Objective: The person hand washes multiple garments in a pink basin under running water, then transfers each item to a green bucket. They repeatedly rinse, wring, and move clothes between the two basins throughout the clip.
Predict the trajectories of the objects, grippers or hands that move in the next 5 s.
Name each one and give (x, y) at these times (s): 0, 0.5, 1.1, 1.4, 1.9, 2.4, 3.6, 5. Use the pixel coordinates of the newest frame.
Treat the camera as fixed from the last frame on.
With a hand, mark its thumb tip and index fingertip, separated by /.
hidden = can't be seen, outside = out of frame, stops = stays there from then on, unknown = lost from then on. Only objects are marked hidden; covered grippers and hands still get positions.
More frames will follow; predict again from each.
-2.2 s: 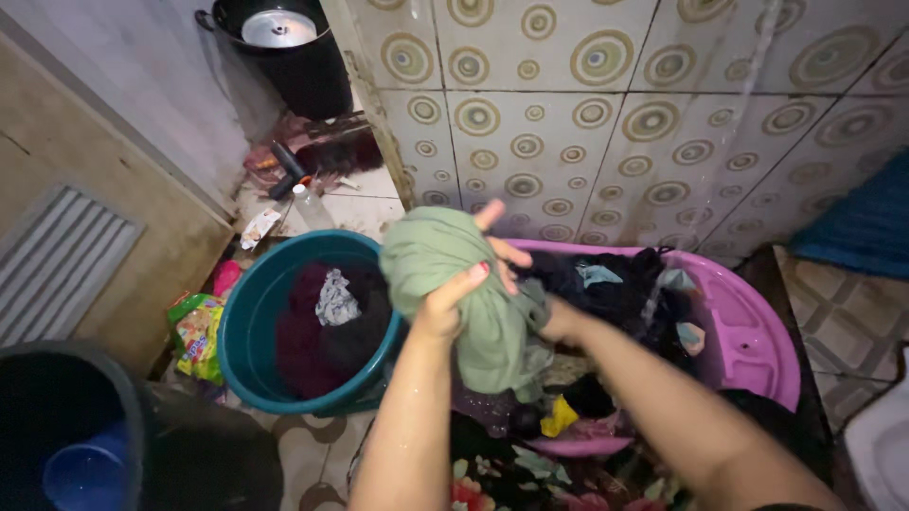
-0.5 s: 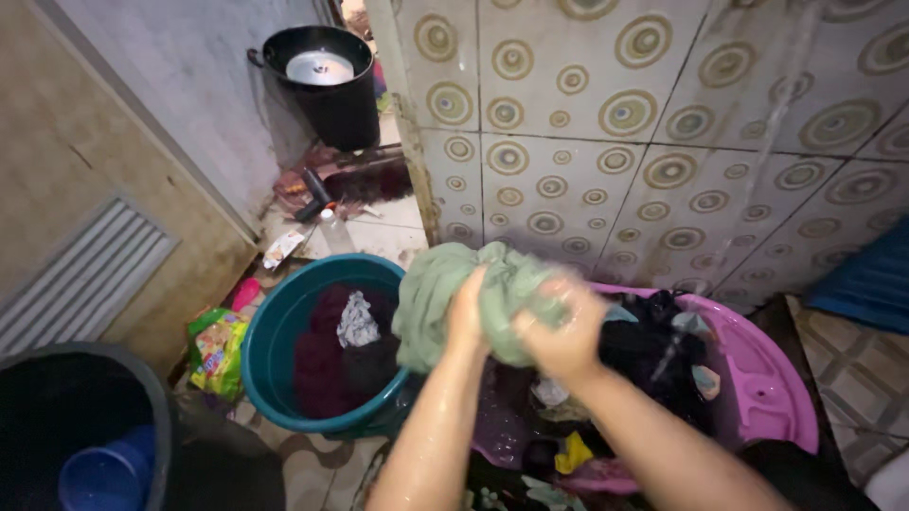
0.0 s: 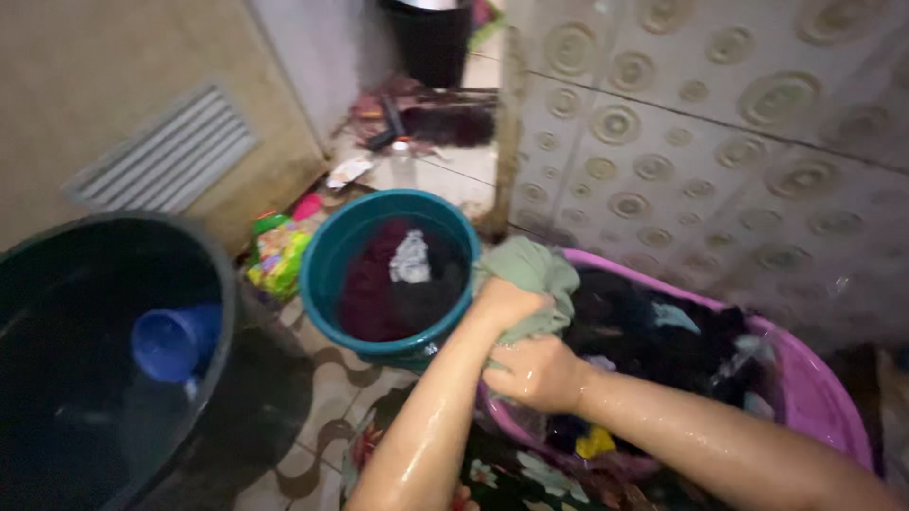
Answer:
sage green garment: (528, 281) (392, 268) (412, 287) stops
cream cloth with red floral print: hidden hidden hidden (537, 343) (883, 297) (743, 376) (730, 336) (586, 337)
left hand: (548, 297)/(543, 264) (448, 244)/(425, 243) (539, 308)/(518, 293) (595, 260)/(586, 258) (723, 341)/(719, 319) (792, 317)/(805, 315) (741, 317)/(767, 311) (574, 300)/(562, 287)
right hand: (500, 386)/(492, 373) (482, 259)/(490, 237) (519, 389)/(514, 365) (587, 279)/(592, 283) outside (783, 375)/(792, 316) (804, 320)/(775, 308) (607, 292)/(598, 320)

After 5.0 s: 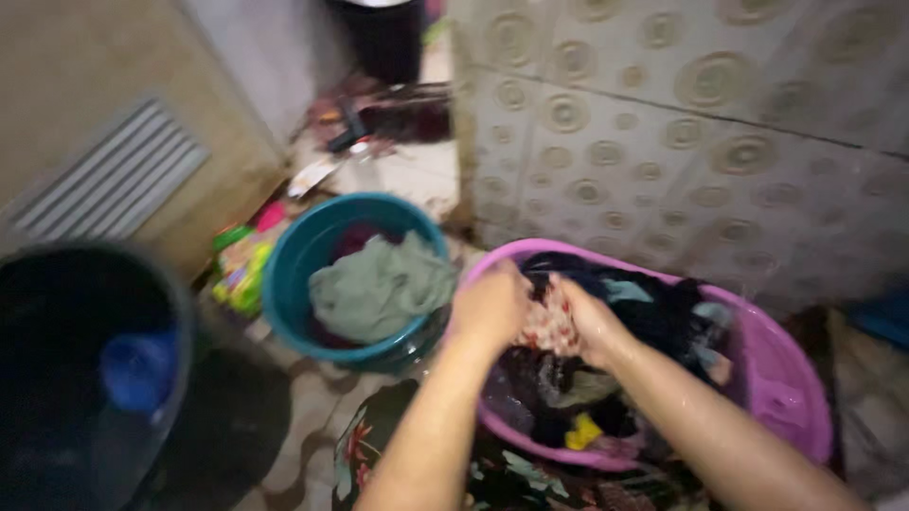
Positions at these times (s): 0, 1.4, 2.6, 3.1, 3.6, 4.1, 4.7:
cream cloth with red floral print: (547, 321) (332, 254) stops
navy garment with blue trim: hidden (510, 321) (853, 283) (694, 335) (695, 317) (769, 295) (715, 290)
left hand: (518, 287)/(507, 275) (470, 289)/(453, 250) (655, 281)/(674, 287) (718, 288)/(732, 283) (678, 247)/(661, 235) (757, 361)/(746, 321) (709, 303)/(728, 261)
right hand: (555, 275)/(549, 303) (497, 326)/(512, 291) outside (686, 371)/(741, 298) (794, 289)/(798, 275) (901, 270)/(903, 253) (719, 324)/(734, 251)

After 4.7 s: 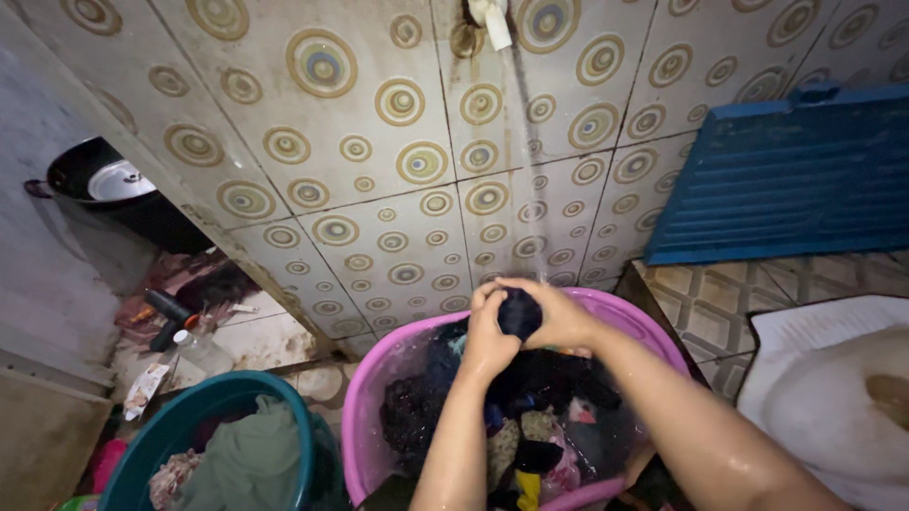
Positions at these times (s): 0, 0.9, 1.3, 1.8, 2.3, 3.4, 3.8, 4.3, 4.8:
navy garment with blue trim: (518, 314) (515, 291) (473, 340) (465, 341) (460, 508) (228, 493) stops
dark brown garment with white lettering: (412, 419) (412, 419) (412, 419) (412, 419) (412, 419) (446, 490) (387, 448) (571, 264) (505, 349)
left hand: (513, 332)/(506, 292) (487, 310)/(478, 290) (440, 334)/(419, 307) (424, 323)/(400, 308) (479, 450)/(467, 448) (329, 412)/(297, 386) (352, 356)/(335, 340) (515, 373)/(505, 330) (485, 330)/(478, 337)
right hand: (523, 348)/(501, 285) (560, 250)/(542, 247) (518, 316)/(483, 342) (484, 301)/(486, 294) outside (399, 478)/(394, 456) (364, 393)/(374, 388) (612, 185)/(632, 194) (535, 340)/(545, 283)

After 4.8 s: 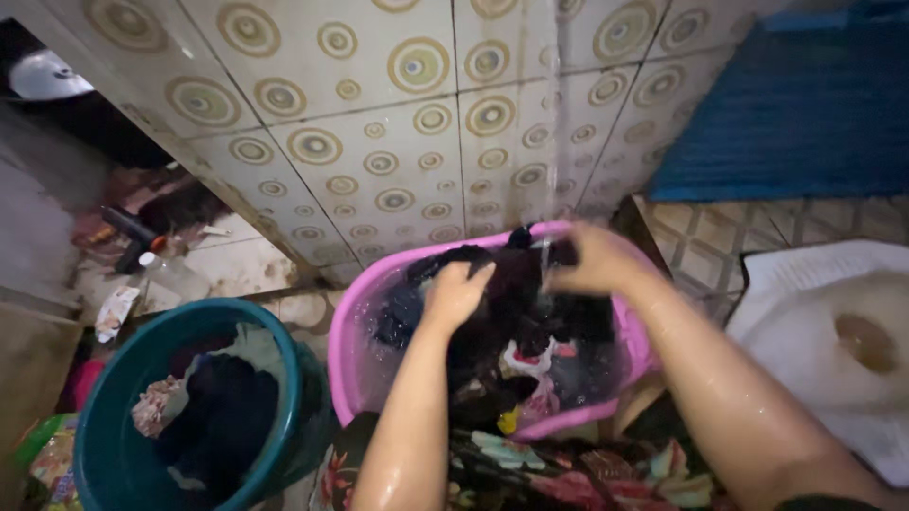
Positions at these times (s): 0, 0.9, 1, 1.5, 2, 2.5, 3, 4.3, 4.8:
dark brown garment with white lettering: (514, 291) (579, 264) (555, 283) (471, 318) (529, 280) (572, 242) (554, 284) (544, 296) (504, 318)
left hand: (494, 270)/(485, 277) (471, 270)/(471, 249) (456, 262)/(456, 242) (444, 281)/(440, 269) (489, 332)/(473, 256) (546, 254)/(549, 237) (524, 277)/(585, 308) (567, 310)/(572, 306) (555, 283)/(536, 269)
right hand: (547, 282)/(561, 221) (714, 166)/(710, 158) (652, 201)/(632, 180) (543, 354)/(513, 288) (570, 253)/(557, 229) (625, 171)/(589, 163) (591, 185)/(517, 176) (508, 226)/(499, 215) (449, 279)/(438, 241)

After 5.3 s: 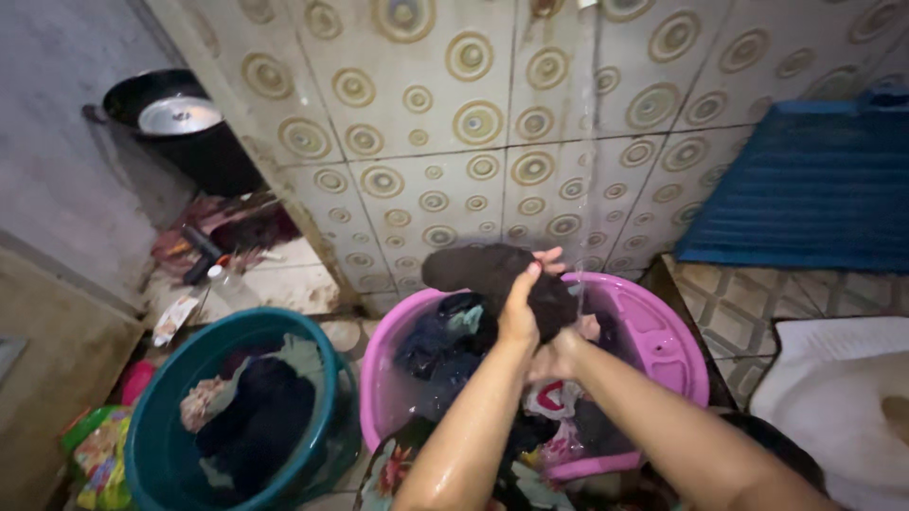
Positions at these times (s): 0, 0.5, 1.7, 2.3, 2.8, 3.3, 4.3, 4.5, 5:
dark brown garment with white lettering: (508, 281) (541, 268) (487, 285) (382, 345) (227, 421) (211, 382) stops
small slate blue garment: hidden hidden hidden hidden hidden (461, 413) (599, 257) (591, 290) (581, 299)
small light turquoise cloth: (466, 319) (466, 319) (466, 319) (466, 319) (466, 319) (466, 319) (558, 278) (569, 284) (511, 321)
left hand: (533, 270)/(545, 257) (513, 265)/(524, 235) (494, 275)/(508, 277) (392, 342)/(402, 340) (224, 346)/(233, 341) (366, 310)/(337, 305) (555, 287)/(558, 279) (557, 301)/(564, 288) (510, 335)/(495, 310)
right hand: (548, 287)/(522, 310) (592, 232)/(563, 242) (505, 327)/(515, 314) (398, 391)/(400, 374) (327, 334)/(329, 319) (447, 412)/(449, 400) (597, 259)/(599, 245) (597, 293)/(615, 289) (601, 296)/(599, 290)

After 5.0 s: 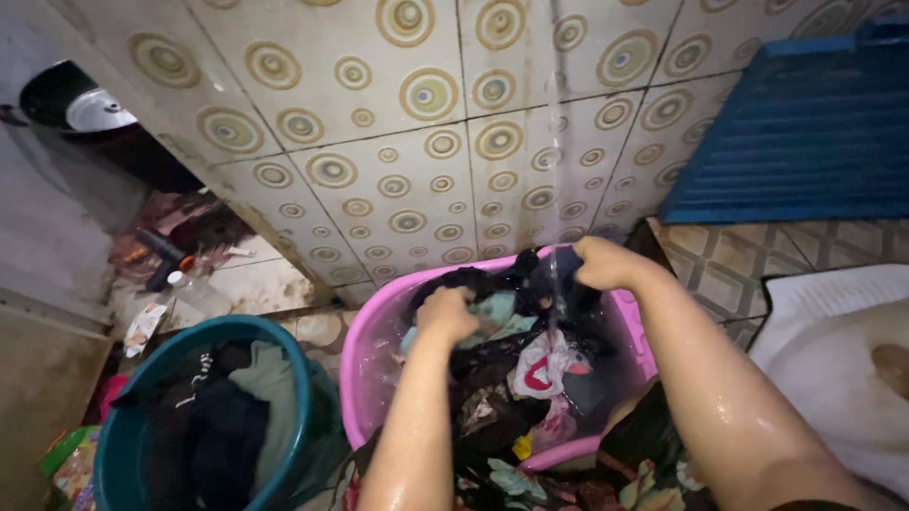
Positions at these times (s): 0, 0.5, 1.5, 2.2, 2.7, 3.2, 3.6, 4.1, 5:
small slate blue garment: (561, 280) (557, 259) (559, 262) (534, 261) (500, 288) (515, 290) (438, 347) (191, 419) (201, 423)
small light turquoise cloth: (483, 317) (430, 345) (430, 345) (430, 345) (430, 345) (430, 345) (430, 345) (430, 345) hidden
beige cloth with red floral print: (388, 377) (388, 377) (388, 377) (388, 377) (388, 377) (388, 377) hidden hidden (289, 336)
left hand: (487, 327)/(470, 300) (563, 289)/(557, 265) (528, 267)/(528, 259) (507, 265)/(550, 269) (495, 262)/(520, 258) (500, 270)/(517, 273) (428, 308)/(429, 331) (236, 385)/(200, 368) (409, 351)/(353, 271)
right hand: (582, 276)/(580, 268) (565, 234)/(559, 216) (565, 237)/(566, 230) (552, 216)/(548, 217) (495, 334)/(482, 285) (509, 283)/(514, 281) (443, 303)/(440, 319) (315, 339)/(303, 309) (396, 282)/(378, 275)

